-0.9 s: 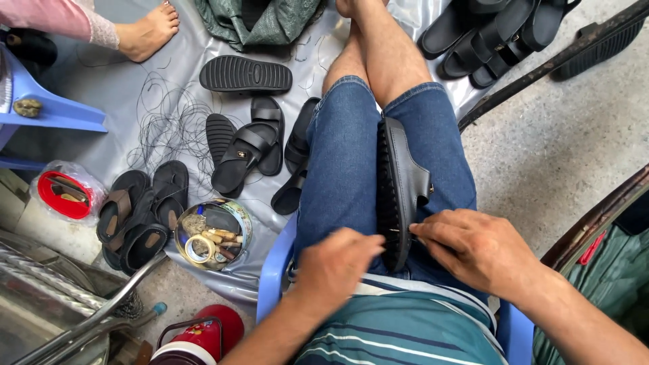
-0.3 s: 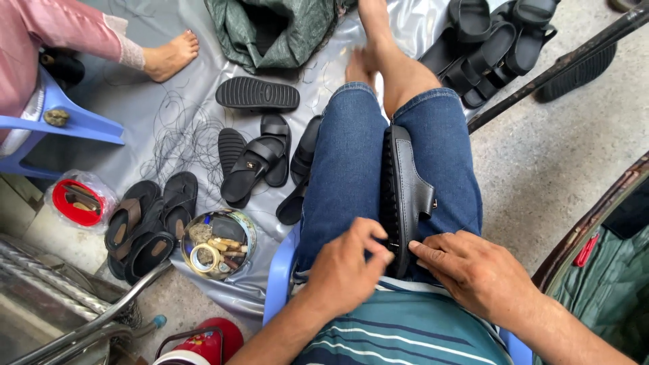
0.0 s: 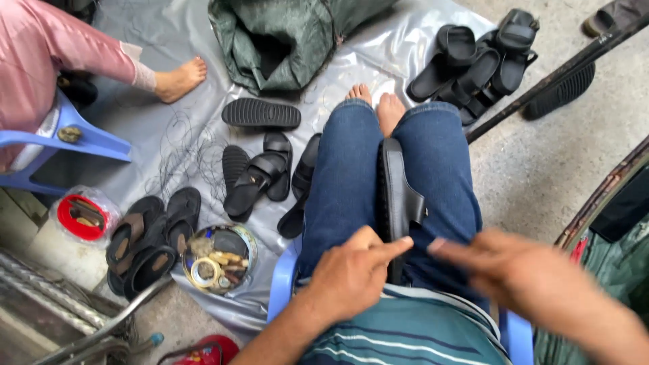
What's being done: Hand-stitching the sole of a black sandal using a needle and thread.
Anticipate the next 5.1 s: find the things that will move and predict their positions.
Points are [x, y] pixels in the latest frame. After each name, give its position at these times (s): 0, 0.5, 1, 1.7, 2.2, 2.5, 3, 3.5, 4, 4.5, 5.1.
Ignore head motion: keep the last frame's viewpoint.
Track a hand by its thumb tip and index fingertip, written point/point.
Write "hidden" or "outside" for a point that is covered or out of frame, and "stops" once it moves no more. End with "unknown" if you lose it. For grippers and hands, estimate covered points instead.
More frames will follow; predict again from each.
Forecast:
stitching awl needle: [416, 247] [427, 248] [456, 251] [435, 248] [420, 245] [405, 244] [403, 245] [401, 243] [400, 251] [399, 244] hidden
left hand: [387, 266]/[409, 240] [406, 257]/[408, 255] [394, 286]/[398, 283] [340, 288]/[343, 289] [329, 247]/[345, 241] [368, 253]/[359, 236] [397, 269]/[385, 251] [394, 266]/[392, 249] [379, 270]/[381, 259] [374, 257]/[379, 248] [409, 270]/[410, 236]
right hand: [463, 290]/[425, 250] [422, 265]/[410, 242] [451, 249]/[449, 251] [411, 247]/[406, 241] [427, 272]/[408, 239] [433, 257]/[401, 240] [434, 259]/[400, 239] [417, 253]/[402, 243] [414, 265]/[403, 250] [417, 263]/[399, 242] [483, 267]/[446, 233]

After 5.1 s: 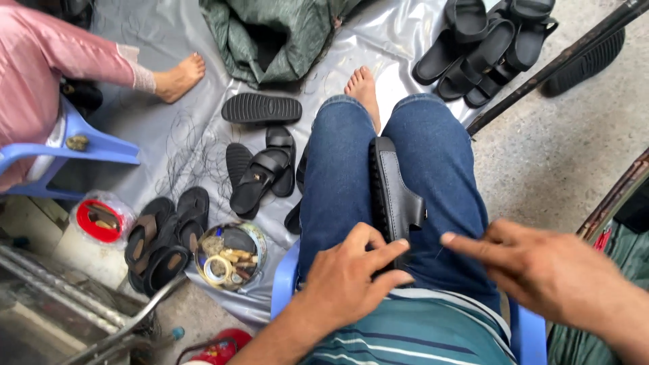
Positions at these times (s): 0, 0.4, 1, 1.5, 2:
left hand: [405, 276]/[407, 240] [396, 256]/[400, 253] [368, 273]/[374, 245] [350, 307]/[338, 303] [310, 250]/[313, 262]
right hand: [488, 269]/[447, 233] [420, 268]/[421, 271] [521, 205]/[528, 176] [410, 252]/[405, 248] [421, 278]/[401, 240]

